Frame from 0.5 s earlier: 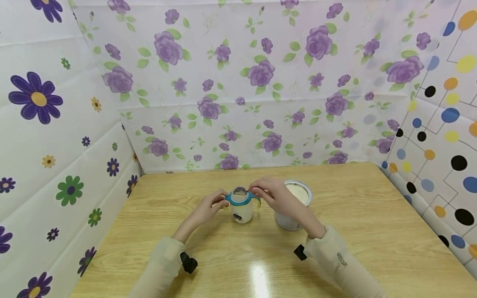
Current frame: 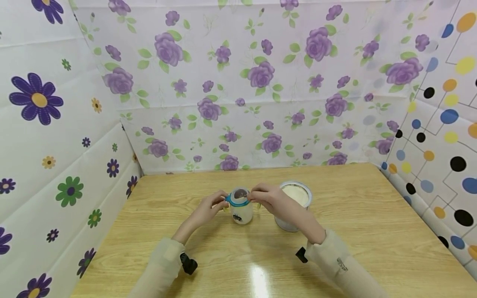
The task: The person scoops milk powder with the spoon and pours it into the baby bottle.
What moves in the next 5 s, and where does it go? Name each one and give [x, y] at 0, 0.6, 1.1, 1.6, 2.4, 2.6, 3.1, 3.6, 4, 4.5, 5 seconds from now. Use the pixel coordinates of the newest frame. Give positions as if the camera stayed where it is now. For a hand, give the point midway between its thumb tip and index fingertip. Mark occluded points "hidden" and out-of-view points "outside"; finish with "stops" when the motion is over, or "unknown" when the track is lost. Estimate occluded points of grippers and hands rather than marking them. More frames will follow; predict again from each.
brown spoon: [244, 195] [244, 195] [250, 191] [254, 186] [256, 184] [258, 184] [263, 182] [268, 179] [273, 177] [280, 176] [286, 177]
right hand: [247, 200] [250, 202] [256, 189] [262, 180] [266, 176] [269, 175] [276, 171] [283, 168] [288, 166] [295, 165] [299, 166]

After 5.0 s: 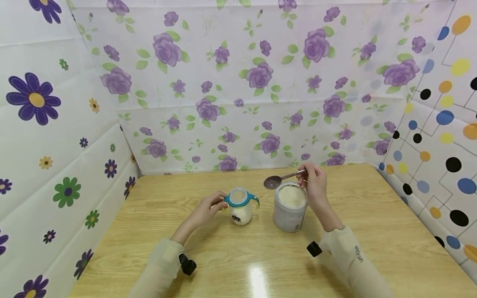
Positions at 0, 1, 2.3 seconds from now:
brown spoon: [284, 177] [297, 179] [302, 186]
right hand: [298, 166] [311, 168] [315, 174]

